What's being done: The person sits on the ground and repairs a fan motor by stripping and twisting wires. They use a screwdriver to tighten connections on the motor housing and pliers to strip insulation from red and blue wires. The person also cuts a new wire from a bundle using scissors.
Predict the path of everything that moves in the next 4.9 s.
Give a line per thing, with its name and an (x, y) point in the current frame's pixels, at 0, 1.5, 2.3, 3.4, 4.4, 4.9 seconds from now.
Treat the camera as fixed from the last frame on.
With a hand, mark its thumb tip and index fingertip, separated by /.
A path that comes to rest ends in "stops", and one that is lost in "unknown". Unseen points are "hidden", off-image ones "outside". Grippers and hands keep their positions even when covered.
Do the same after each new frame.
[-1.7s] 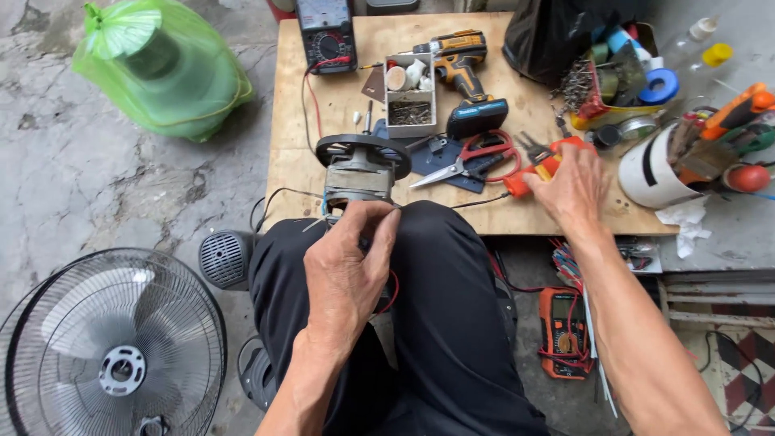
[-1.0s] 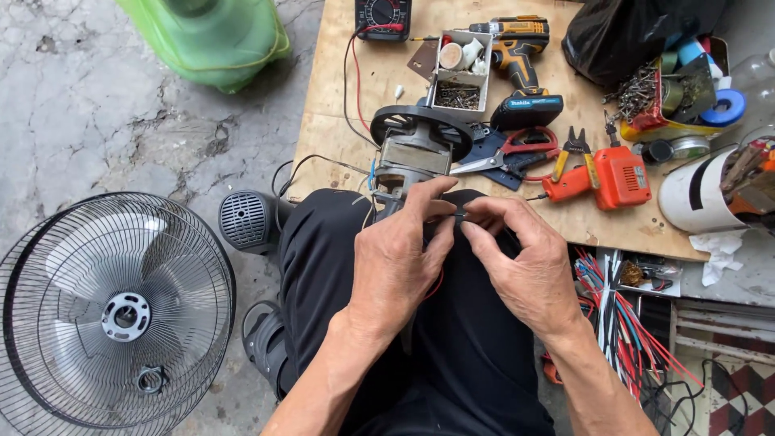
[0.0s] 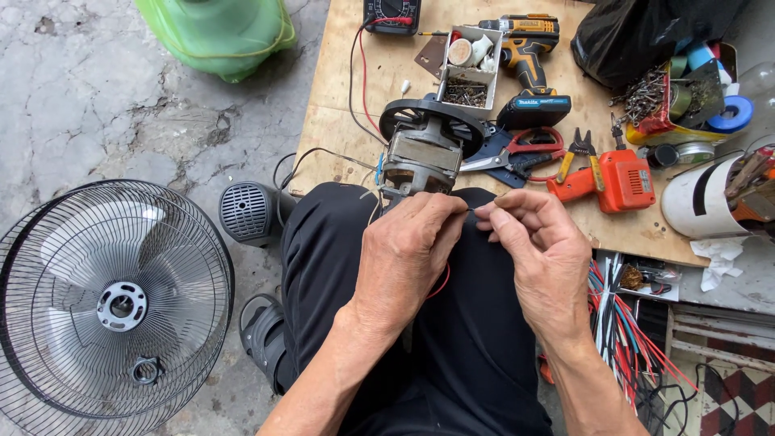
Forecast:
yellow-handled wire stripper pliers: (581, 151) (581, 151) (600, 142) (494, 209) (503, 232) (519, 226)
left hand: (459, 215)/(465, 213) (465, 213)/(473, 207) (436, 252)/(374, 173) (426, 202)/(410, 203) (458, 203)/(462, 202) (457, 202)/(457, 202)
right hand: (497, 213)/(496, 199) (542, 198)/(554, 181) (584, 153)/(590, 155) (470, 230)/(476, 200) (492, 247)/(508, 205) (501, 234)/(507, 202)

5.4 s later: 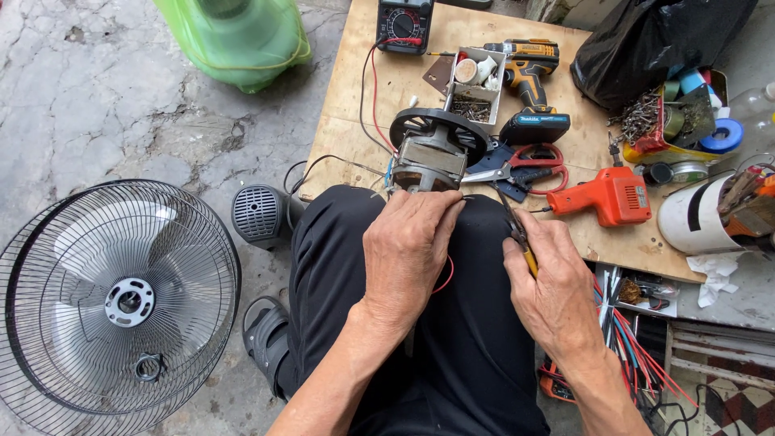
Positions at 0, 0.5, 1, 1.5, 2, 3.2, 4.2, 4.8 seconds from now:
yellow-handled wire stripper pliers: (518, 234) (510, 226) (492, 216) (479, 211) (479, 211) (487, 216) (498, 225) (498, 225)
right hand: (510, 243)/(512, 206) (525, 242)/(514, 202) (513, 241)/(505, 194) (501, 232)/(494, 183) (494, 233)/(493, 186) (486, 221)/(491, 201) (499, 242)/(509, 202) (493, 229)/(496, 210)

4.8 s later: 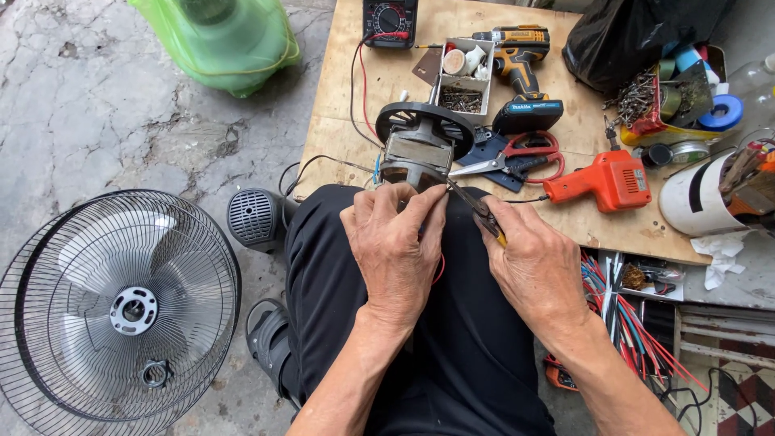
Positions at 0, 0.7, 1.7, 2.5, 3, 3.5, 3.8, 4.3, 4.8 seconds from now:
yellow-handled wire stripper pliers: (484, 216) (472, 216) (472, 216) (470, 213) (468, 214) (466, 215) (466, 215) (468, 216) (474, 206)
right hand: (480, 220)/(482, 201) (469, 224)/(482, 192) (462, 221)/(479, 198) (472, 219)/(479, 197) (467, 224)/(478, 192) (459, 223)/(478, 195) (464, 224)/(475, 195) (470, 224)/(477, 200) (467, 213)/(477, 181)

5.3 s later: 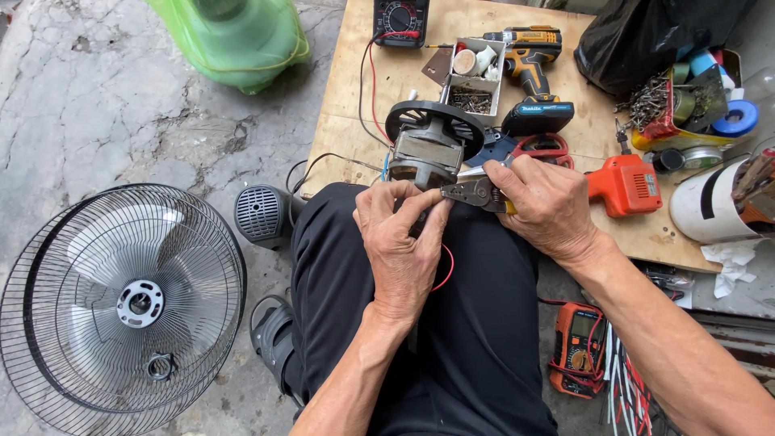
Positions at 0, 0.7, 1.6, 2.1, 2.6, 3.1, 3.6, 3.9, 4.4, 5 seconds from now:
yellow-handled wire stripper pliers: (484, 195) (482, 206) (484, 209) (505, 205) (490, 168) (494, 162) (495, 154) (489, 153) (484, 154) (487, 217)
right hand: (496, 178)/(488, 167) (479, 202)/(483, 177) (468, 212)/(477, 184) (490, 210)/(492, 188) (456, 188)/(456, 168) (460, 185)/(465, 164) (461, 185)/(465, 165) (457, 182)/(461, 162) (452, 186)/(456, 167) (489, 236)/(489, 195)

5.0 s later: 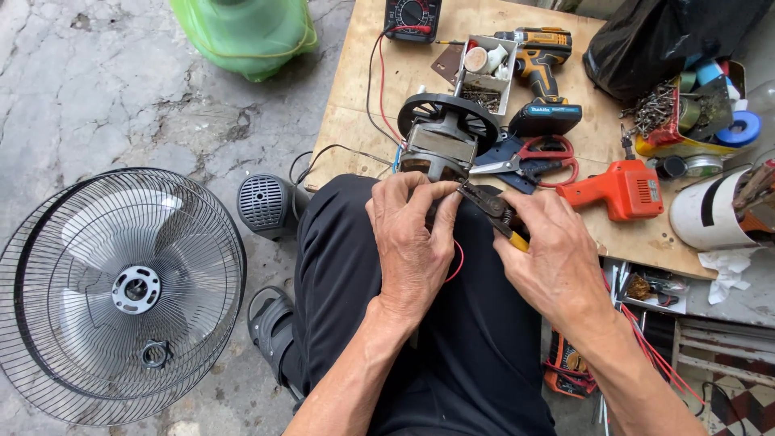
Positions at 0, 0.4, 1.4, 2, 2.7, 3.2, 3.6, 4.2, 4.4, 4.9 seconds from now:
yellow-handled wire stripper pliers: (499, 213) (488, 208) (490, 214) (491, 214) (491, 214) (488, 217) (611, 155) (585, 169) (579, 172) (579, 172)
right hand: (500, 233)/(502, 191) (488, 223)/(493, 189) (490, 219)/(499, 198) (489, 220)/(499, 203) (481, 217)/(490, 202) (469, 217)/(483, 199) (584, 151)/(574, 157) (557, 162)/(559, 150) (480, 204)/(477, 169) (470, 196)/(472, 191)

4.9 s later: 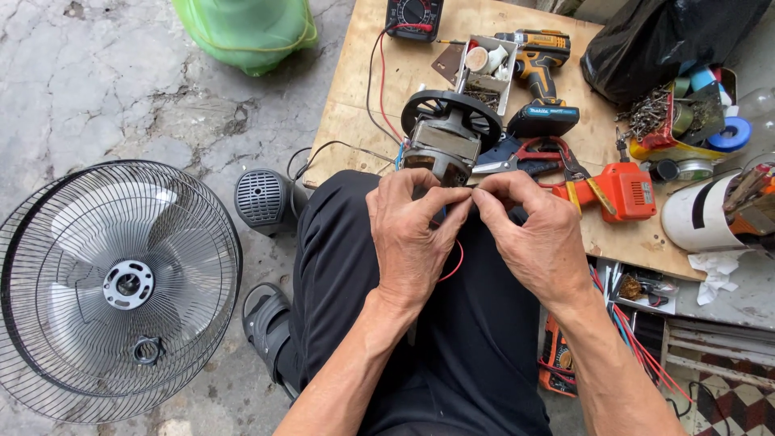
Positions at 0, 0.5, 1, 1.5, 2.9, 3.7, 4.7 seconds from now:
red-handled scissors: (518, 160) (518, 160) (518, 160) (518, 160) (518, 160) (518, 160) (647, 81)
bundle of red, black, white and blue wire sleeves: (620, 319) (620, 319) (655, 346) (665, 366) (700, 179) (523, 76) (617, 30)
left hand: (469, 198)/(465, 196) (434, 214)/(383, 167) (578, 197)/(590, 178) (643, 293)/(643, 276) (690, 178)/(672, 181) (443, 35)/(445, 27) outside
right hand: (474, 193)/(476, 189) (497, 182)/(495, 182) (637, 288)/(626, 287) (644, 326)/(655, 321) (677, 212)/(665, 205) (557, 190)/(555, 179) (621, 124)/(648, 101)

